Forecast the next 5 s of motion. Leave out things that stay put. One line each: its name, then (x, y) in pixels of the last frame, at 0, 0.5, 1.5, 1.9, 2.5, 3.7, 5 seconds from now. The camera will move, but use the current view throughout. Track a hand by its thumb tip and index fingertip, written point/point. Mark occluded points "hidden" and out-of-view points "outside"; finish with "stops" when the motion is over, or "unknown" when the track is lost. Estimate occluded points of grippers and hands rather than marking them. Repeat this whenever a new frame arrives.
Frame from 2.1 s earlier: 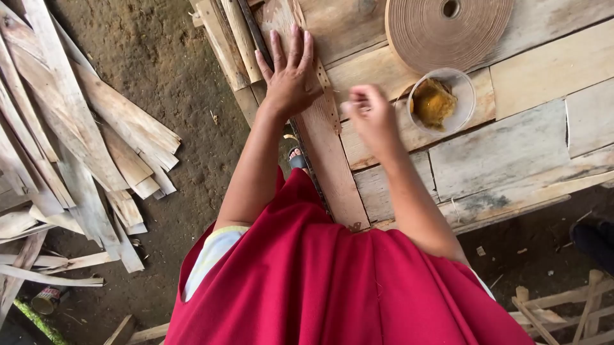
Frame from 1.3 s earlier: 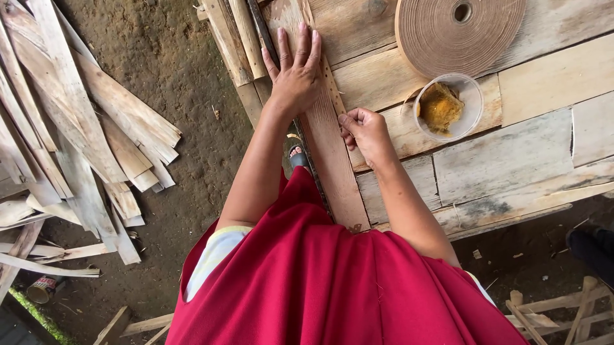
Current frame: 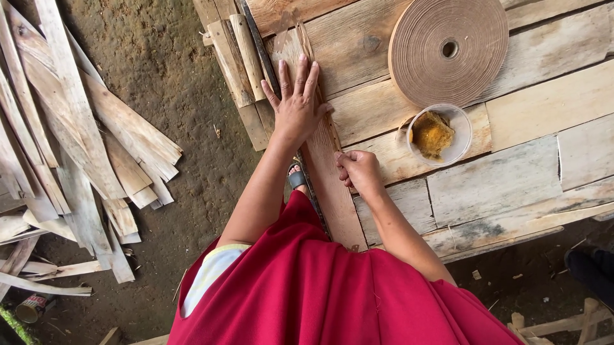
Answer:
left hand: (331, 105)/(315, 64) (334, 115)/(314, 61) (336, 113)/(312, 59) (336, 115)/(305, 57) (331, 106)/(323, 61) (337, 128)/(334, 104) (330, 129)/(323, 95)
right hand: (336, 153)/(337, 166) (335, 156)/(357, 170) (294, 22)/(329, 2) (310, 69)/(334, 34) (328, 116)/(347, 61) (328, 99)/(345, 73) (323, 100)/(346, 55)

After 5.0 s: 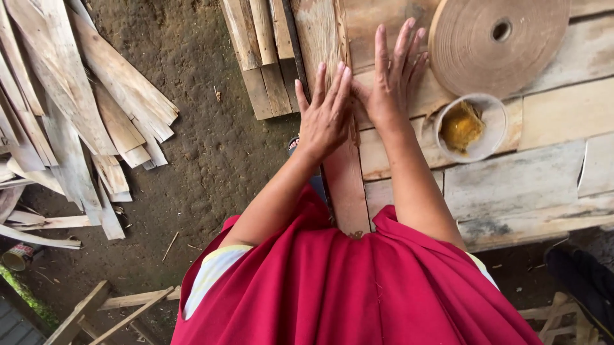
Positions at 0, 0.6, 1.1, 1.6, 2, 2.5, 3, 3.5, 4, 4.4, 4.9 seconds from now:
large roll of brown paper tape: (500, 31) (500, 31) (500, 31) (500, 31) (500, 31) (492, 28) (566, 3) outside (558, 276) (559, 231) (595, 248)
long strip of perforated brown tape: hidden hidden hidden hidden hidden hidden hidden outside outside outside (600, 184)
clear plastic cup with yellow sponge: (471, 127) (471, 127) (476, 131) (456, 148) stops
left hand: (349, 110)/(348, 71) (354, 110)/(360, 81) (402, 163)/(414, 148) (428, 176)/(421, 149) (441, 112)/(448, 91) (493, 110)/(530, 38) (557, 113)/outside outside outside/(568, 271) (522, 300)/(555, 255) outside
right hand: (345, 76)/(383, 27) (353, 144)/(387, 106) (495, 172)/(511, 170) (500, 151)/(517, 141) (517, 99)/(531, 98) (536, 63)/(560, 53) outside outside outside (587, 223)/(599, 195) (595, 209)/(578, 196)

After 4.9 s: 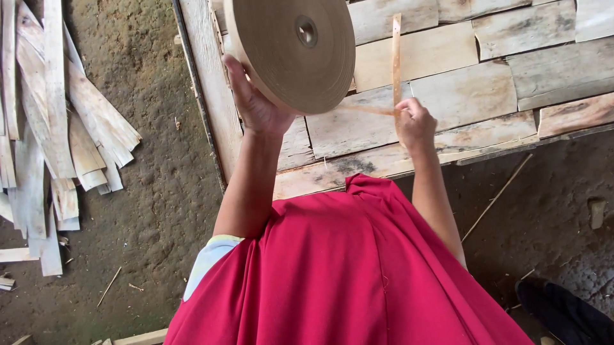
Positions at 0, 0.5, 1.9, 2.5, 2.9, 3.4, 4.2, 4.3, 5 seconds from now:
large roll of brown paper tape: (296, 36) (296, 24) (310, 8) (346, 8) (388, 17) (407, 58) (399, 73) stops
long strip of perforated brown tape: (396, 86) (386, 90) (410, 107) (411, 92) (437, 137) (507, 78) (407, 88) (396, 83) (297, 76)
left hand: (225, 62)/(264, 23) (260, 63)/(272, 26) (299, 65)/(295, 25) (355, 48)/(343, 18) (407, 87)/(389, 6) (390, 117)/(430, 65) (381, 97)/(387, 92) (365, 113)/(362, 100) (296, 119)/(305, 125)
right hand: (407, 114)/(398, 109) (326, 124)/(322, 112) (341, 104)/(318, 106) (420, 89)/(420, 93) (417, 100)/(426, 83) (519, 76)/(550, 66) (420, 64)/(433, 54) (421, 52)/(423, 45) (320, 43)/(312, 37)

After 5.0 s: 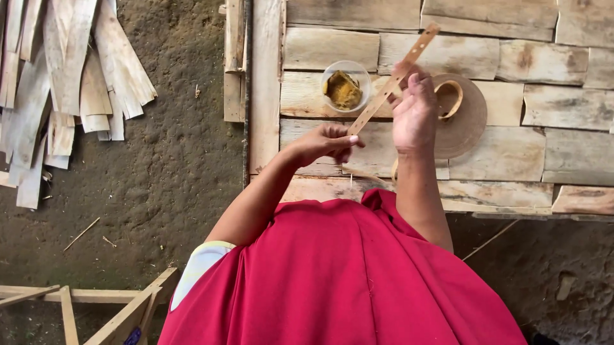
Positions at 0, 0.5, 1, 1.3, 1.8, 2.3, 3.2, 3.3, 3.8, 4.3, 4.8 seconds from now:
long strip of perforated brown tape: (376, 103) (330, 99) (348, 82) (319, 122) (329, 134) (297, 129) (350, 85) (341, 78) (340, 71) (307, 75) (282, 124)
left hand: (356, 140)/(361, 148) (319, 108)/(320, 121) (328, 102)/(326, 110) (309, 54)/(315, 79) (327, 141)/(334, 139) (282, 98)/(286, 97) (318, 63)/(312, 62) (319, 62)/(320, 63) (305, 28)/(310, 37) (294, 50)/(305, 49) (272, 84)/(274, 80)
right hand: (412, 81)/(405, 72) (431, 76)/(445, 54) (341, 121)/(332, 93) (342, 119)/(332, 93) (314, 94)/(315, 80) (295, 137)/(300, 148) (406, 118)/(419, 104) (389, 101)/(403, 84) (319, 98)/(341, 83) (297, 89)/(300, 83) (279, 132)/(276, 139)

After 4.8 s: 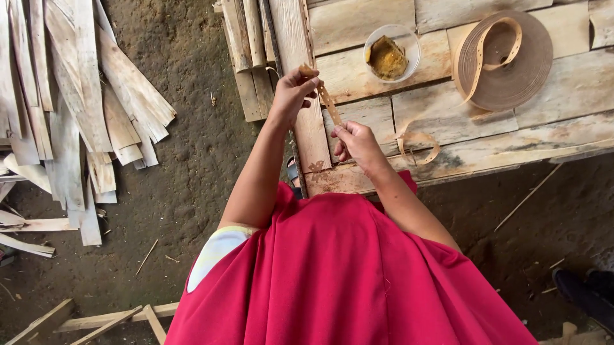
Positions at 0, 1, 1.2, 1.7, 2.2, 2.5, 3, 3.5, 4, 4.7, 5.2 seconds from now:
long strip of perforated brown tape: (336, 119) (328, 131) (327, 132) (325, 134) (332, 154) (332, 156) (332, 157) (334, 159) (334, 165) (392, 206) (414, 224)
left hand: (318, 79)/(318, 75) (313, 68)/(307, 68) (312, 67)/(309, 53) (327, 91)/(322, 67) (327, 93)/(323, 67) (326, 96)/(323, 68) (325, 101)/(323, 72) (331, 130)/(326, 101) (331, 142)/(323, 104) (335, 161)/(329, 127) (340, 173)/(333, 134)
right hand: (335, 129)/(333, 136) (322, 130)/(321, 135) (322, 129)/(320, 135) (323, 135)/(320, 144) (331, 160)/(330, 170) (330, 162)/(328, 171) (329, 162)/(327, 172) (331, 167)/(328, 171) (332, 175)/(331, 177) (332, 179)/(330, 180) (330, 181)/(330, 185)

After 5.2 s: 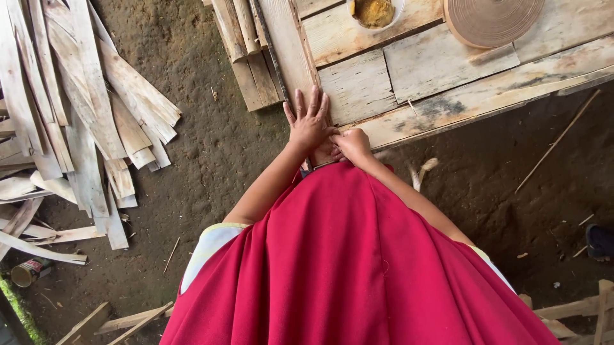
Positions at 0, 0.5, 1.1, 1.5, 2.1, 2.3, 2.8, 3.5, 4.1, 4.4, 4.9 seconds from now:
long strip of perforated brown tape: (418, 174) (420, 193) (411, 168) (401, 157) (391, 149) (388, 155) (335, 132) (375, 139) (387, 104) (365, 35) (356, 70)
left hand: (338, 134)/(326, 95) (336, 140)/(326, 95) (329, 140)/(327, 97) (321, 82)/(316, 60) (304, 27)/(290, 6) (309, 38)/(301, 12) (324, 104)/(321, 85) (353, 150)/(345, 139) (394, 80)/(370, 53) (357, 54)/(369, 61) (359, 18)/(366, 35)
right hand: (330, 143)/(330, 148) (335, 144)/(335, 149) (332, 124)/(336, 127) (328, 130)/(337, 119) (327, 129)/(337, 118) (328, 128)/(338, 118) (336, 133)/(340, 119) (372, 120)/(359, 109) (388, 42)/(372, 25) outside outside

